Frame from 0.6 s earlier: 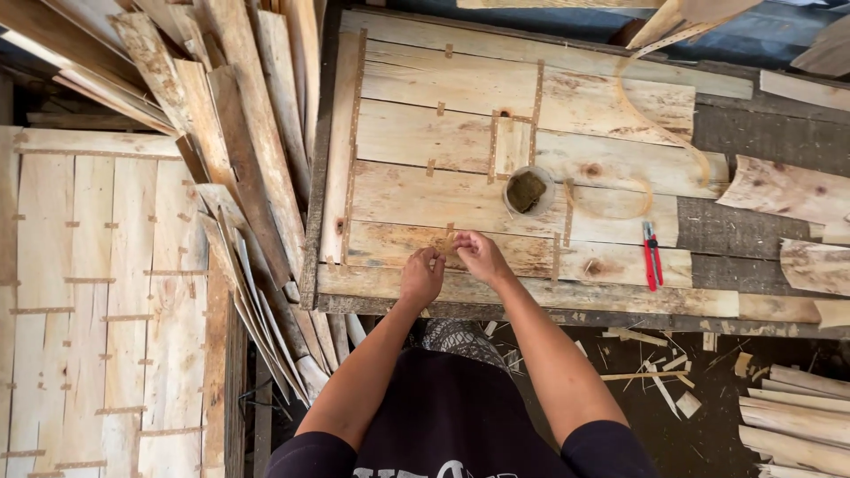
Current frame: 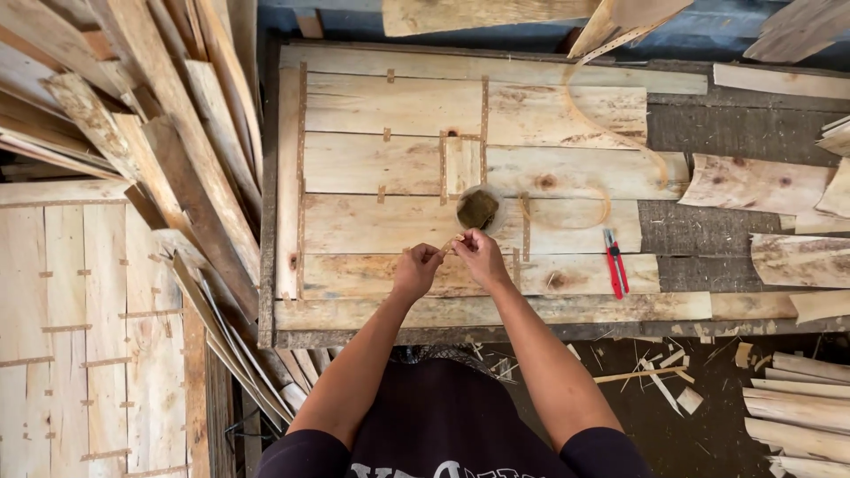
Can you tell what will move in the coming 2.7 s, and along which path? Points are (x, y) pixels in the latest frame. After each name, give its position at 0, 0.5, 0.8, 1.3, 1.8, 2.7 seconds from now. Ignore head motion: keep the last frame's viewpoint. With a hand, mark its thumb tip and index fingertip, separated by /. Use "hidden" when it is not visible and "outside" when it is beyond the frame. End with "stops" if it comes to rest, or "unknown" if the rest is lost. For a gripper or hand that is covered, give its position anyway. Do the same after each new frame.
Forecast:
short strip of brown paper tape: (448, 246) (477, 216) (470, 208) (472, 208) (462, 216) (339, 145)
left hand: (442, 253)/(438, 257) (466, 224)/(463, 226) (459, 219)/(448, 209) (455, 219)/(447, 204) (453, 227)/(450, 216) (337, 158)/(337, 157)
right hand: (454, 240)/(456, 241) (486, 217)/(495, 205) (476, 211)/(494, 196) (464, 212)/(494, 200) (467, 206)/(491, 201) (344, 148)/(347, 146)

